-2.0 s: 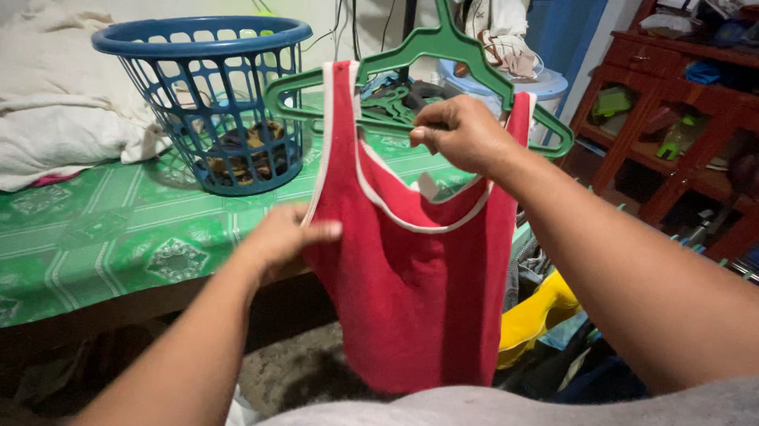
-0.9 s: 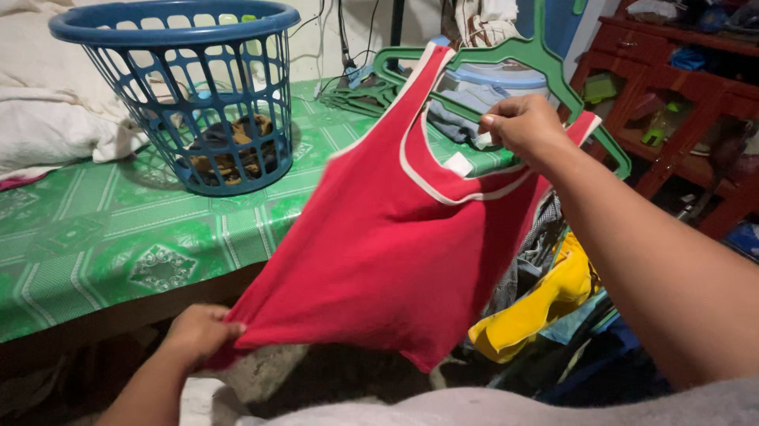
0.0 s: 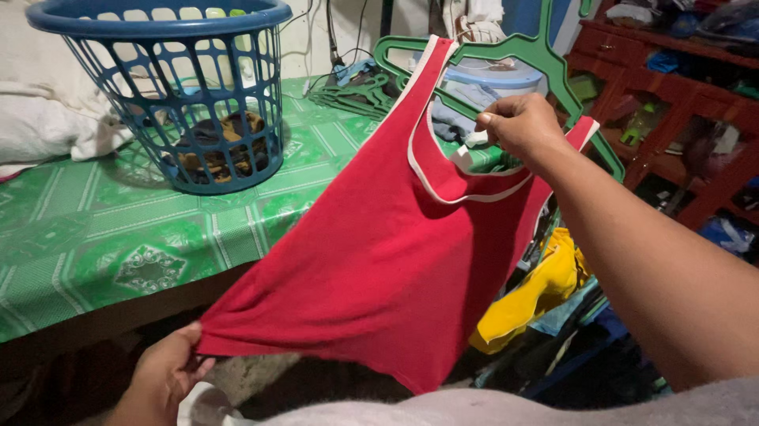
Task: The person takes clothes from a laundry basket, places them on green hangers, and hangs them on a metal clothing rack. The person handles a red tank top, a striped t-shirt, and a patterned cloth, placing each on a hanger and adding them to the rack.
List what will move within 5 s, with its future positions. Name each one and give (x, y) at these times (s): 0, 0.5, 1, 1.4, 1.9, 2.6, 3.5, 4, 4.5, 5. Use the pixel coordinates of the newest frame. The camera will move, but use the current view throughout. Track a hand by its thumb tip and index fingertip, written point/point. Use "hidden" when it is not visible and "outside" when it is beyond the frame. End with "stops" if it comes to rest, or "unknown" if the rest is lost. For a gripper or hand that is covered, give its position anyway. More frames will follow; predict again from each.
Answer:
red tank top with white trim: (397, 260) (392, 265) (389, 261) (392, 240) (396, 247) (397, 242) (397, 279) (363, 282) (371, 258) (355, 238)
green plastic hanger: (516, 73) (503, 71) (410, 63) (466, 39) (473, 43) (458, 52) (419, 113) (414, 100) (407, 64) (319, 25)
left hand: (196, 326)/(205, 326) (225, 303)/(236, 325) (308, 298)/(318, 285) (305, 288)/(310, 283) (276, 344)/(279, 335) (327, 258)/(327, 254) (315, 145)/(288, 102) (323, 112)/(303, 109) (306, 85)/(286, 84) (217, 57)/(192, 59)
right hand: (482, 116)/(481, 126) (471, 116)/(468, 127) (398, 125)/(398, 134) (436, 89)/(434, 102) (445, 98)/(442, 109) (432, 104)/(431, 116) (400, 173)/(401, 172) (428, 149)/(438, 143) (442, 224)/(447, 209) (456, 306)/(458, 293)

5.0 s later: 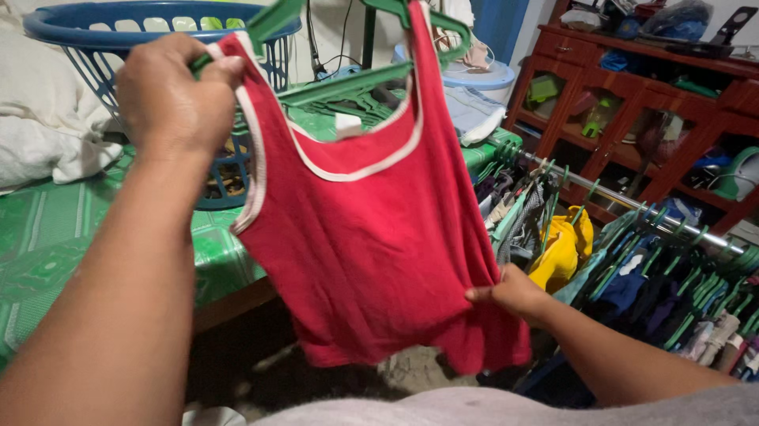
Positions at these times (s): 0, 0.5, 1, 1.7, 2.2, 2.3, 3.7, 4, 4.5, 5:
red tank top with white trim: (374, 237) (367, 237) (373, 245) (358, 220) (370, 237) (366, 243) (439, 273) (436, 267) (430, 262) (459, 236)
green plastic hanger: (338, 30) (377, 36) (347, 37) (278, 31) (291, 48) (305, 48) (440, 95) (451, 101) (455, 93) (466, 57)
left hand: (238, 64)/(212, 67) (271, 63)/(258, 70) (242, 71)/(222, 77) (179, 51)/(158, 61) (208, 82)/(186, 91) (222, 83)/(201, 87) (372, 188)/(369, 182) (374, 210)/(373, 206) (353, 166)/(357, 170) (448, 204)/(445, 153)
right hand: (467, 295)/(466, 282) (444, 224)/(443, 217) (467, 304)/(467, 295) (512, 302)/(511, 301) (518, 270)/(502, 274) (508, 279)/(498, 282) (507, 113)/(510, 118) (512, 118)/(515, 126) (512, 117)/(514, 124) (520, 85)/(521, 94)

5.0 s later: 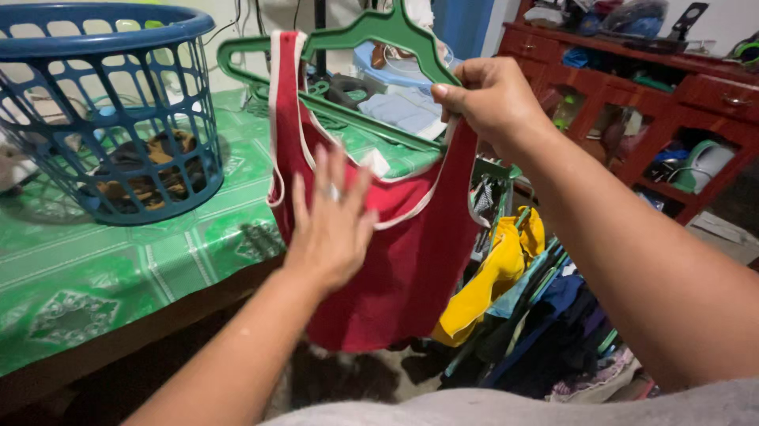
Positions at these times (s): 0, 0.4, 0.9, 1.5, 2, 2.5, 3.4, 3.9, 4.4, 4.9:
red tank top with white trim: (385, 248) (410, 242) (410, 235) (414, 236) (374, 268) (383, 245) (389, 256) (377, 244) (379, 259) (362, 246)
green plastic hanger: (379, 62) (414, 59) (427, 63) (466, 60) (472, 73) (509, 75) (523, 81) (516, 91) (516, 85) (487, 83)
left hand: (373, 215)/(365, 162) (362, 238)/(377, 209) (323, 138)/(315, 135) (293, 214)/(298, 221) (303, 264)/(297, 254) (232, 329)/(227, 326) (246, 350)/(248, 343) (204, 275)/(216, 278) (246, 335)/(254, 327) (196, 305)/(190, 318)
right hand: (436, 90)/(440, 99) (462, 82)/(464, 89) (482, 86)/(484, 95) (515, 83)/(517, 91) (523, 91)/(527, 99) (549, 96)/(558, 102) (555, 103)/(560, 111) (547, 117)/(551, 125) (548, 113)/(553, 123) (521, 111)/(523, 121)

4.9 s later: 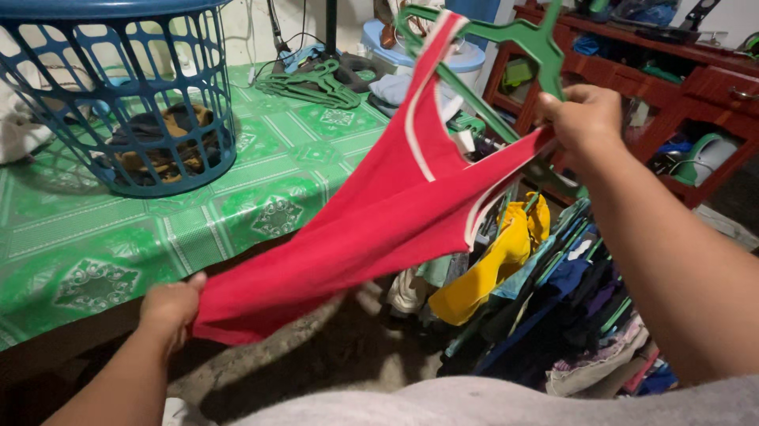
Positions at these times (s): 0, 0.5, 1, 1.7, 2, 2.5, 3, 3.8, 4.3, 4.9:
red tank top with white trim: (374, 225) (396, 251) (372, 271) (357, 274) (369, 264) (391, 251) (415, 246) (437, 235) (480, 223) (501, 218)
green plastic hanger: (510, 65) (384, 105) (390, 131) (380, 118) (382, 97) (428, 77) (454, 94) (478, 81) (499, 75) (519, 81)
bunch of blue and dark clothes on hangers: (569, 302) (569, 302) (569, 302) (569, 302) (569, 302) (569, 302) (569, 302) (569, 302) (625, 256) (625, 252)
left hand: (205, 278)/(199, 290) (239, 191)/(194, 149) (319, 151)/(306, 153) (305, 138)/(295, 141) (308, 115)/(299, 120) (360, 98)/(347, 98) (394, 103)/(380, 110) (427, 92)/(411, 98) (455, 80)/(428, 61) (468, 88)/(450, 91)
right hand: (542, 96)/(543, 106) (436, 120)/(441, 125) (442, 141)/(446, 138) (448, 199)/(472, 180) (464, 221)/(466, 222) (503, 230)/(507, 233) (510, 223)/(513, 225) (514, 213)/(517, 217) (541, 285)/(523, 248) (552, 276)/(533, 243)

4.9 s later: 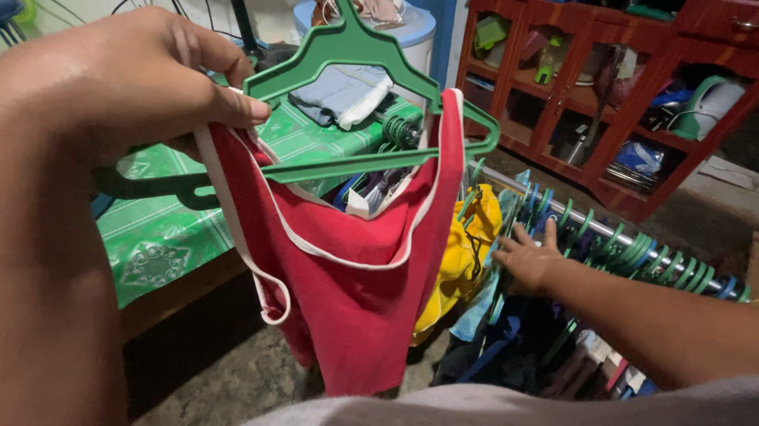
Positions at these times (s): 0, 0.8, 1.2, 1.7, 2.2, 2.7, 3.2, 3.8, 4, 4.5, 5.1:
red tank top with white trim: (353, 286) (365, 288) (371, 286) (374, 296) (395, 292) (396, 263) (402, 266) (403, 258) (411, 268) (435, 287) (432, 294)
green plastic hanger: (350, 85) (359, 85) (354, 88) (377, 102) (402, 127) (409, 112) (410, 112) (420, 110) (438, 114) (449, 157) (462, 205)
bunch of blue and dark clothes on hangers: (546, 314) (551, 314) (554, 314) (558, 327) (562, 326) (575, 320) (578, 314) (572, 318) (572, 323) stops
left hand: (258, 113)/(246, 118) (278, 111)/(268, 106) (280, 114)/(271, 119) (293, 135)/(301, 113) (344, 159)/(353, 141) (354, 147)/(362, 129) (357, 150)/(364, 126) (363, 147)/(372, 123) (377, 150)/(388, 125) (402, 186)/(415, 162) (425, 222)/(437, 200)
right hand: (516, 296)/(494, 255) (539, 245)/(514, 205) (544, 248)/(527, 208) (530, 295)/(497, 263) (530, 295)/(509, 259) (564, 259)/(540, 215) (570, 257)/(549, 214) (578, 255)/(560, 219) (574, 266)/(545, 229) (565, 285)/(536, 268) (585, 270)/(545, 232)

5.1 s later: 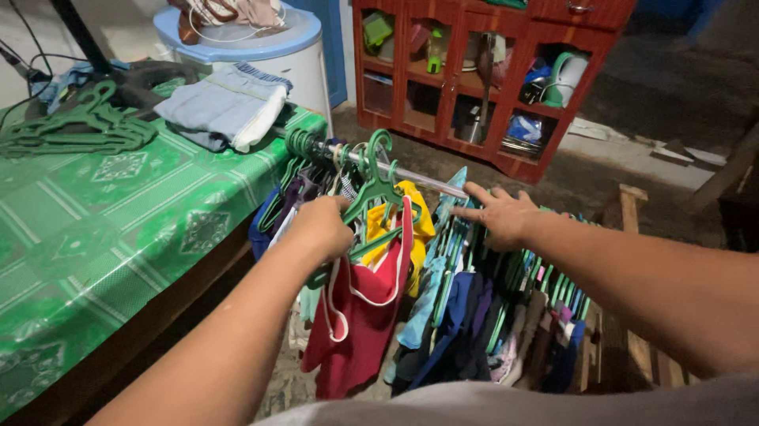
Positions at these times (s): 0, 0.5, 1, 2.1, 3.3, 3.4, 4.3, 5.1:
red tank top with white trim: (362, 302) (397, 301) (420, 307) (423, 335) (423, 298) (425, 298) (415, 296) (416, 296)
green plastic hanger: (374, 207) (412, 219) (416, 205) (445, 240) (452, 241) (456, 242) (467, 251) (452, 244)
yellow garment on a hanger: (413, 234) (413, 234) (413, 234) (413, 234) (389, 225) (390, 224) (354, 221) (367, 223)
bunch of blue and dark clothes on hangers: (492, 302) (506, 302) (514, 296) (522, 303) (522, 306) stops
left hand: (340, 232)/(348, 206) (395, 240)/(392, 227) (418, 232)/(413, 222) (447, 273)/(446, 279) (396, 289)/(423, 280) (404, 287)/(424, 275) (382, 267)/(382, 269) (396, 216)/(414, 174)
right hand: (494, 244)/(455, 216) (504, 252)/(471, 203) (506, 253)/(478, 201) (509, 260)/(479, 210) (443, 296)/(442, 286) (452, 295)/(447, 290) (448, 298)/(441, 279) (492, 255)/(492, 193)

